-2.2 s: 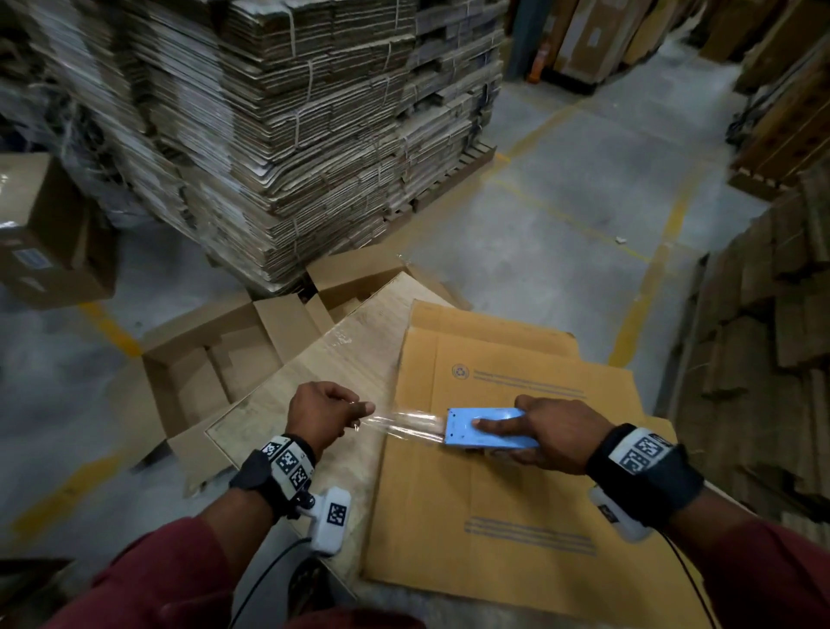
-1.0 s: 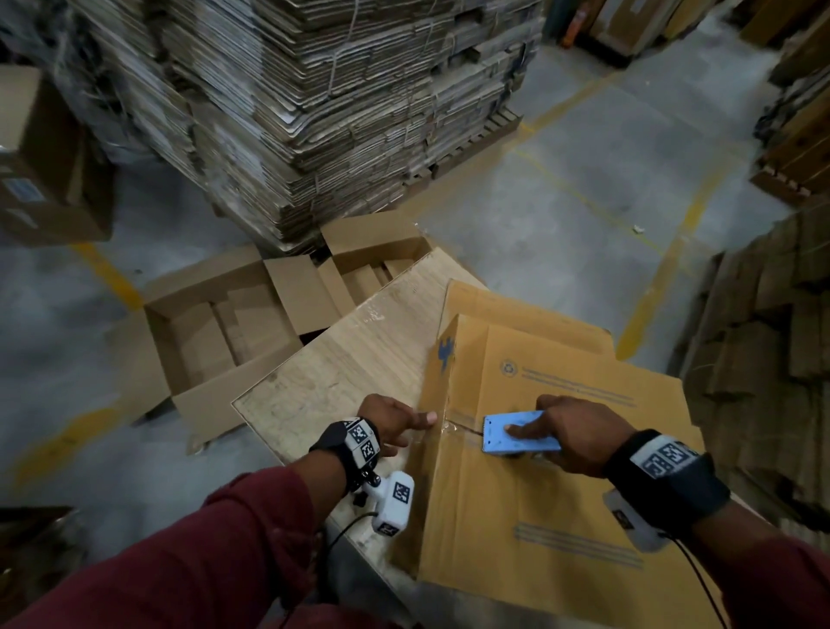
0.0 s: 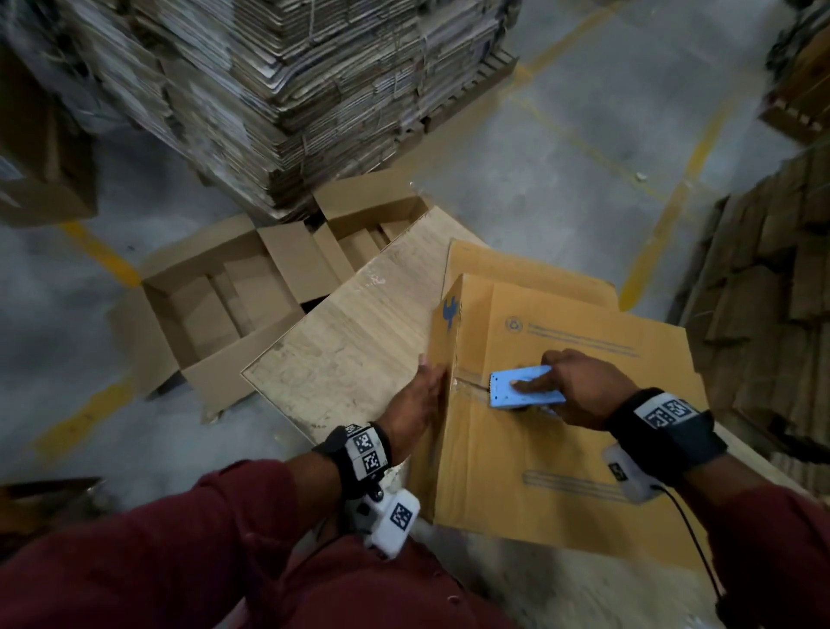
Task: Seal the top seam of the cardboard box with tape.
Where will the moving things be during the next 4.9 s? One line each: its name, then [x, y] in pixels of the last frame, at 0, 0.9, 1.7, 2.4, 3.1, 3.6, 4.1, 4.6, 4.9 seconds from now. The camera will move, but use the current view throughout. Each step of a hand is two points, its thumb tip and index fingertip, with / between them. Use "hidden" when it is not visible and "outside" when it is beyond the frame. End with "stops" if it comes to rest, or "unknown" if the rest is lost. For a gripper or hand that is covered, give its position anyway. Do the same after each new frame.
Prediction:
blue tape dispenser with clear tape roll: [527, 388] [582, 398] [602, 410] [613, 414] [701, 419] [706, 437] [701, 438] [742, 452] outside
left hand: [427, 355]/[460, 369] [503, 462]/[504, 371] [517, 443]/[487, 367] [565, 462]/[539, 379] [556, 460]/[537, 380] [584, 457]/[554, 372] [730, 490]/[660, 402] [704, 479]/[655, 402] [701, 479]/[655, 401]
right hand: [539, 404]/[508, 379] [599, 419]/[567, 388] [626, 428]/[591, 401] [640, 429]/[607, 403] [731, 440]/[694, 406] [726, 465]/[703, 429] [726, 466]/[703, 430] [773, 477]/[748, 442] outside

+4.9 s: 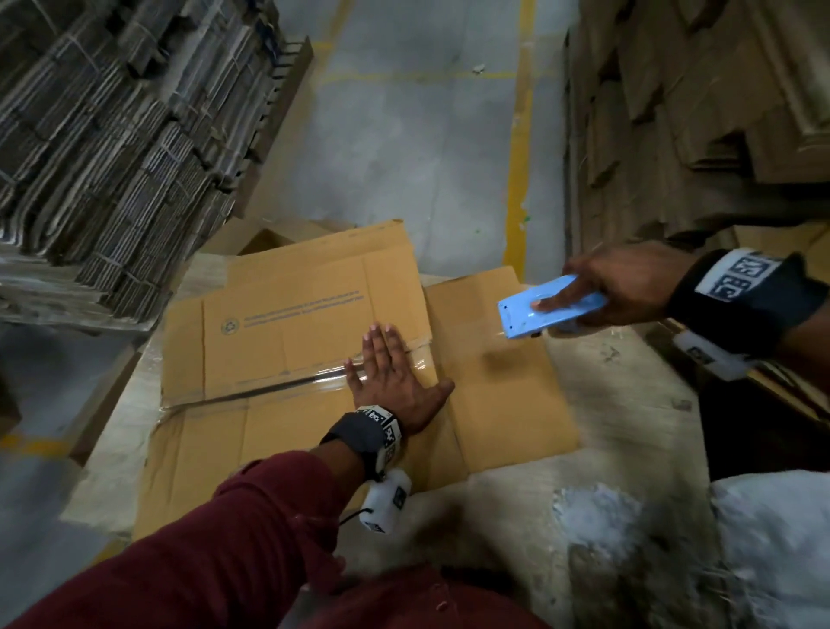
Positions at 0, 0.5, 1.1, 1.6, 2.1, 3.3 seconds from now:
blue tape dispenser with clear tape roll: [551, 307] [492, 347] [524, 357] [538, 341] stops
left hand: [449, 377]/[385, 328] [471, 395]/[445, 360] [485, 403]/[449, 364] [499, 317]/[446, 366] [501, 317]/[458, 336] [349, 448]/[345, 375]
right hand: [562, 328]/[527, 305] [514, 363]/[486, 349] [539, 352]/[516, 342] [448, 368]/[439, 362] [430, 388]/[435, 373] [361, 438]/[373, 366]

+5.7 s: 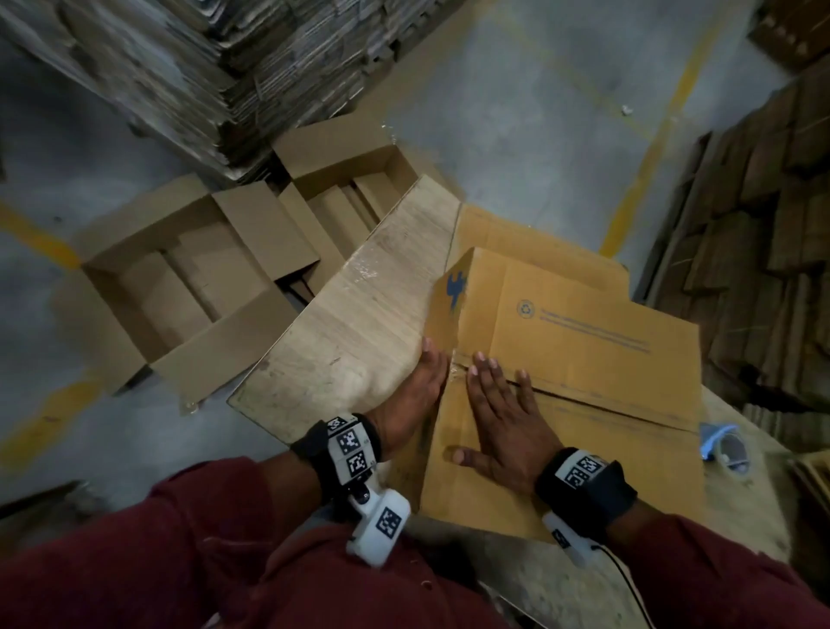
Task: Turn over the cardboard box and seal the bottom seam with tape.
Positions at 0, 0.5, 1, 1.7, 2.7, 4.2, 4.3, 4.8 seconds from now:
yellow-brown cardboard box: [568, 399] [552, 398] [522, 365] [505, 342] [605, 346] [633, 388] stops
blue tape dispenser with clear tape roll: [724, 449] [724, 449] [724, 449] [724, 449] [536, 524] [514, 420] [520, 413] [526, 422]
right hand: [451, 452]/[472, 373] [686, 424]/[707, 407] [652, 464]/[659, 474] [635, 444]/[622, 391] [599, 573]/[604, 566] [578, 528]/[547, 465] [579, 521]/[556, 462] [582, 549]/[566, 475]

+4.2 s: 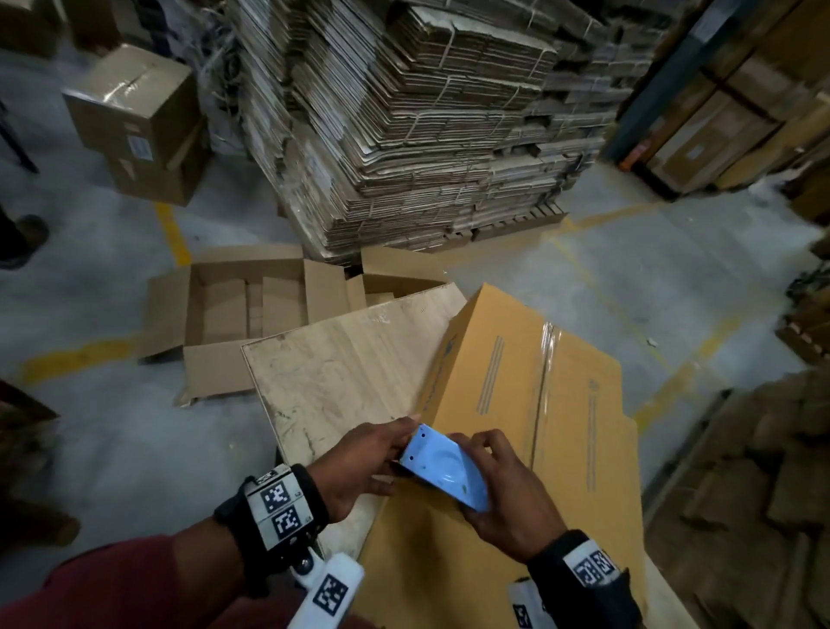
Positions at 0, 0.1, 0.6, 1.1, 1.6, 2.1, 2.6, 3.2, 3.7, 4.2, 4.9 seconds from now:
blue tape dispenser with clear tape roll: [447, 468] [454, 461] [456, 467] [486, 480] [492, 488] [542, 510] [529, 508] [512, 507] stops
left hand: [414, 413]/[430, 441] [413, 405]/[431, 444] [411, 437]/[414, 452] [416, 447]/[420, 454] [406, 452]/[409, 455] [382, 441]/[391, 453] [407, 433]/[395, 453] [409, 451]/[394, 474] [407, 470]/[406, 482] [411, 434]/[426, 460] [435, 528]/[466, 474]
right hand: [453, 505]/[448, 436] [456, 495]/[454, 431] [448, 508]/[456, 434] [499, 526]/[475, 466] [507, 523]/[483, 475] [555, 533]/[528, 495] [550, 533]/[518, 496] [525, 529]/[501, 494] [533, 532]/[503, 498] [532, 528]/[502, 495] [546, 533]/[513, 495]

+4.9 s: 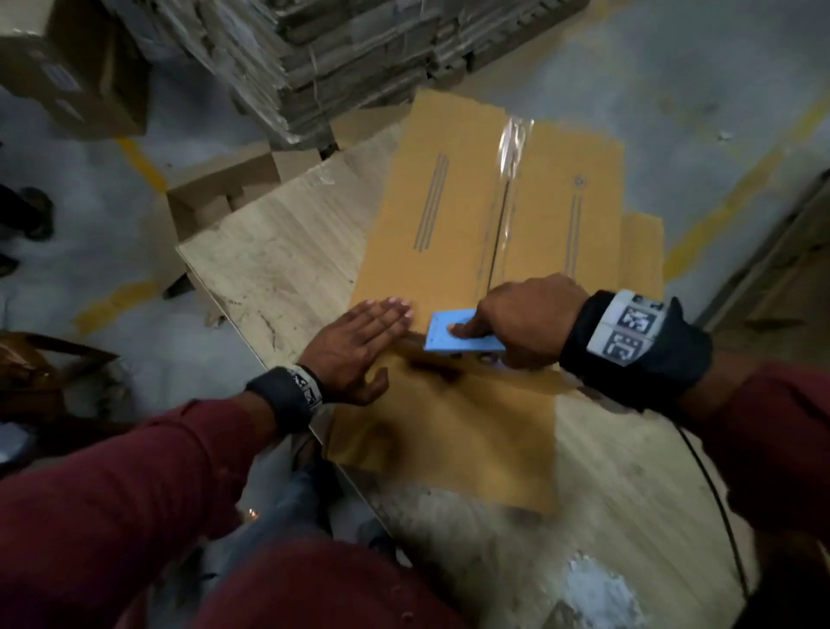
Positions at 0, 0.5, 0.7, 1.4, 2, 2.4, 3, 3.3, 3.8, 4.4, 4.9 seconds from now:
blue tape dispenser with clear tape roll: [467, 333] [573, 361] [563, 350] [517, 350] [514, 348] [537, 352] [661, 412] [621, 415] [576, 400] [569, 445] [572, 439]
left hand: [384, 370]/[405, 311] [376, 366]/[397, 304] [365, 351]/[388, 292] [350, 324]/[374, 274] [480, 394]/[487, 321] [469, 393]/[491, 323] [468, 392]/[492, 326] [471, 393]/[495, 325] [528, 407]/[568, 363] [547, 431]/[553, 385] [573, 437]/[564, 385]
right hand: [484, 349]/[448, 318] [575, 378]/[539, 336] [573, 373]/[540, 331] [536, 371]/[500, 335] [519, 364]/[508, 335] [566, 372]/[533, 333] [682, 443]/[651, 395] [648, 445]/[620, 404] [616, 425]/[586, 391] [608, 465]/[588, 436] [611, 446]/[576, 420]

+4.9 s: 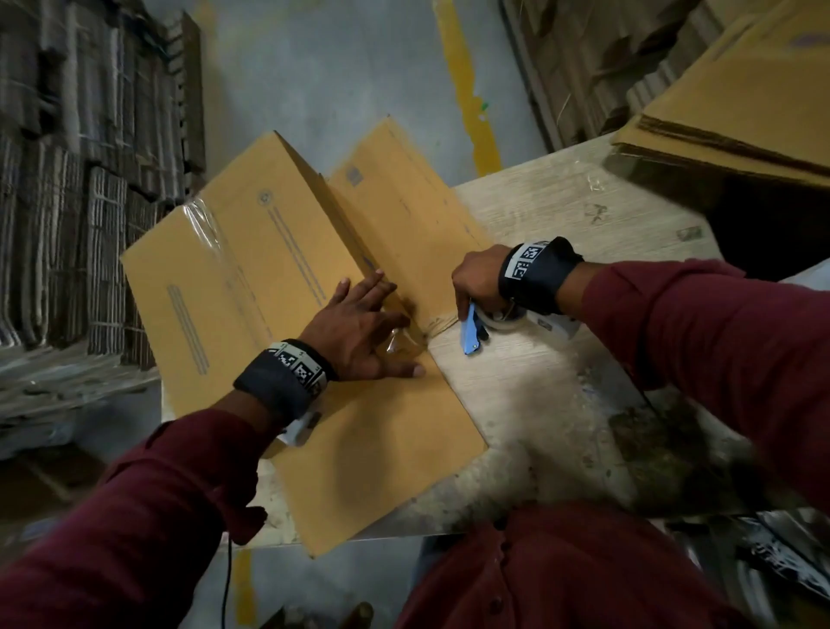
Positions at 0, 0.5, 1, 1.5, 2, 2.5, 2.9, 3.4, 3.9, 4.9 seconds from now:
blue tape dispenser with clear tape roll: [482, 322] [492, 294] stops
left hand: [420, 367]/[409, 320] [351, 332]/[357, 330] [369, 360]/[362, 340] [373, 358]/[364, 336] [369, 357]/[361, 336] [362, 368]/[360, 339] [304, 390]/[308, 365] [254, 422]/[253, 409] [252, 434]/[258, 402] [201, 471]/[202, 428]
right hand: [492, 301]/[459, 316] [443, 358]/[414, 315] [404, 384]/[410, 336] [379, 384]/[383, 361] [397, 335]/[404, 322] [381, 346]/[398, 318] [331, 371]/[339, 328] [282, 406]/[298, 347] [245, 435]/[280, 360] [209, 465]/[227, 390]

